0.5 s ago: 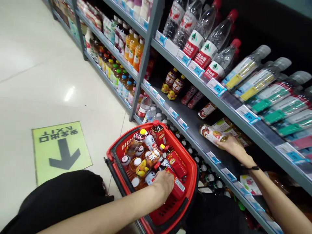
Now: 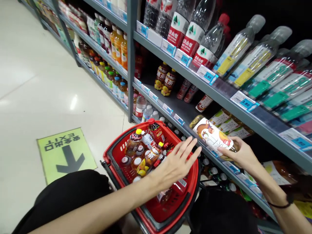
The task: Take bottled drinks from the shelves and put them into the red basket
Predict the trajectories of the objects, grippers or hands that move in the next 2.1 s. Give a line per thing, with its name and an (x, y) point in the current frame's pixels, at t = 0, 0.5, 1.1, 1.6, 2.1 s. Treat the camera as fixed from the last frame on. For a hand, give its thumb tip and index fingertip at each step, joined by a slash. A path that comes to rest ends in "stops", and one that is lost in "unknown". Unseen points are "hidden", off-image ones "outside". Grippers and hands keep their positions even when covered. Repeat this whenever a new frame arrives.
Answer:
tea bottle with white and red illustrated label: (213, 136) (182, 146) (186, 149) (192, 151) (197, 143)
left hand: (185, 160)/(199, 148) (174, 165)/(167, 148) (186, 170)/(178, 157) (194, 175)/(182, 156) (195, 157)/(190, 141)
right hand: (218, 147)/(224, 140) (201, 138)/(196, 134) (192, 147)/(191, 135) (197, 148)/(194, 137) (211, 141)/(206, 131)

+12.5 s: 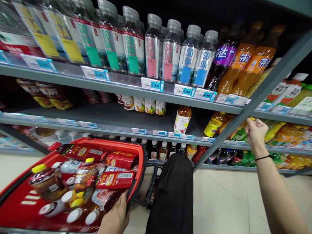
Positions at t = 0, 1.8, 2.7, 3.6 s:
orange juice bottle with yellow cap: hidden (56, 163) (65, 168) (66, 168)
left hand: (122, 209)/(127, 192) (30, 178)/(77, 166) (41, 186)/(91, 167) (39, 193)/(95, 167)

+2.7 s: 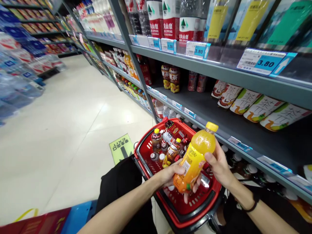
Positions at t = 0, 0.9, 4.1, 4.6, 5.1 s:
left hand: (185, 172)/(205, 166) (187, 182)/(208, 169) (215, 201)/(206, 197) (219, 201)/(208, 198) unknown
right hand: (204, 152)/(202, 139) (205, 161)/(206, 149) unknown

